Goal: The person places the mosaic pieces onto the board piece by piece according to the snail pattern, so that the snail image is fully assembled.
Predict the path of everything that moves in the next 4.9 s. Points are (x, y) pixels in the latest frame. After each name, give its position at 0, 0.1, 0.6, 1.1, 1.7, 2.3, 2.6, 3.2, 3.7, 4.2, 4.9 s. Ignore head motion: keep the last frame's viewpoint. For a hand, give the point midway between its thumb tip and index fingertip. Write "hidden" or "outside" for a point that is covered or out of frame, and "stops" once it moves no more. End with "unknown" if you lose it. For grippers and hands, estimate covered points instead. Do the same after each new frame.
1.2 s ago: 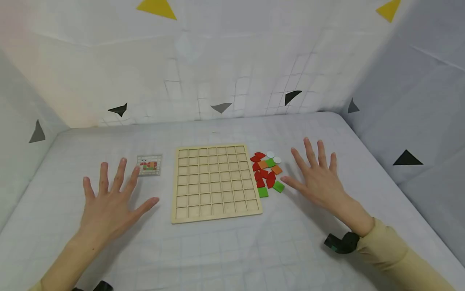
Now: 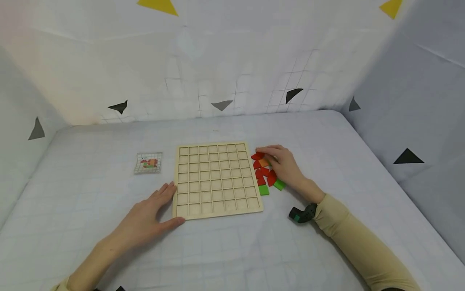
red quarter-circle mosaic piece: (260, 154) (260, 154) (265, 154) (263, 155) (262, 154) (262, 153) (259, 153) (260, 154) (256, 156) (241, 152) (235, 162)
right hand: (266, 153) (266, 153) (269, 152) (269, 153) (267, 154) (267, 155) (266, 155) (265, 154) (260, 156) (245, 153) (238, 163)

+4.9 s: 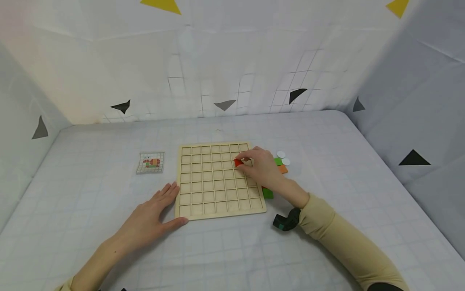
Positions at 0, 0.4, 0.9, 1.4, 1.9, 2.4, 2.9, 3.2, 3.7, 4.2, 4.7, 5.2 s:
orange square mosaic piece: (283, 170) (283, 170) (283, 170) (283, 170) (283, 170) (283, 170) (282, 169) (281, 167) (280, 166) (280, 166) (278, 163) (257, 163)
right hand: (241, 163) (239, 164) (240, 164) (241, 166) (250, 160) (283, 162) (288, 169) (288, 167) (288, 167) (288, 167) (285, 163) (264, 164)

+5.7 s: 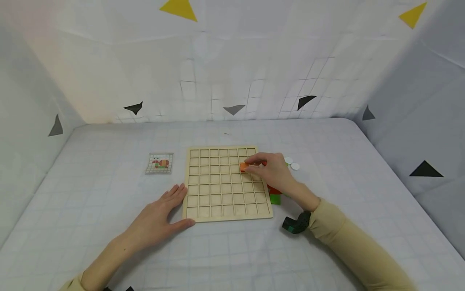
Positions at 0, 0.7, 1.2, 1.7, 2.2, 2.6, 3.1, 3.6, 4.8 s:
orange square mosaic piece: (243, 167) (235, 167) stops
right hand: (250, 167) (241, 168) (240, 168) (240, 168) (241, 168) (261, 161) (281, 167) (275, 165) (273, 159)

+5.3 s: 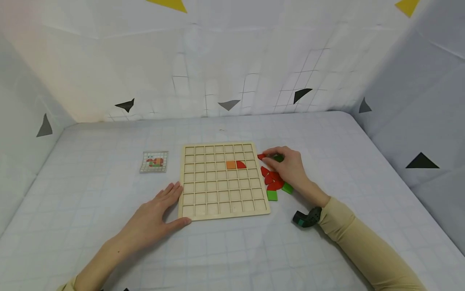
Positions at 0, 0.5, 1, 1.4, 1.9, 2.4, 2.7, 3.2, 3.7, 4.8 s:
red quarter-circle mosaic piece: (262, 157) (262, 158) (263, 159) (256, 162) (243, 169) (241, 174) stops
right hand: (269, 157) (267, 158) (267, 158) (260, 161) (247, 168) (246, 174) (246, 174) (246, 171) (247, 169) (282, 165)

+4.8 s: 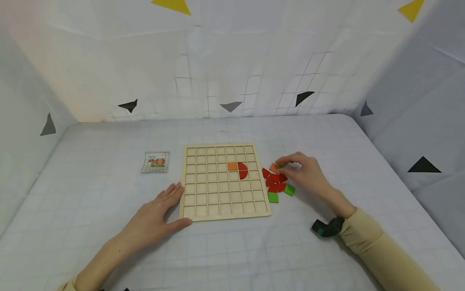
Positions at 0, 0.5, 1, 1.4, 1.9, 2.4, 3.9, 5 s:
orange square mosaic piece: (274, 168) (274, 166) (274, 165) (274, 165) (275, 164) (258, 167) (233, 174) (233, 174)
right hand: (283, 167) (282, 167) (283, 166) (283, 167) (283, 166) (268, 168) (241, 175) (241, 176)

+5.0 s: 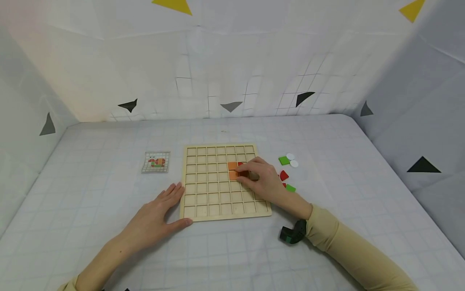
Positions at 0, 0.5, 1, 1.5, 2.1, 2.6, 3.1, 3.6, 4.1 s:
right hand: (242, 176) (242, 176) (262, 162) (286, 170) (283, 176) stops

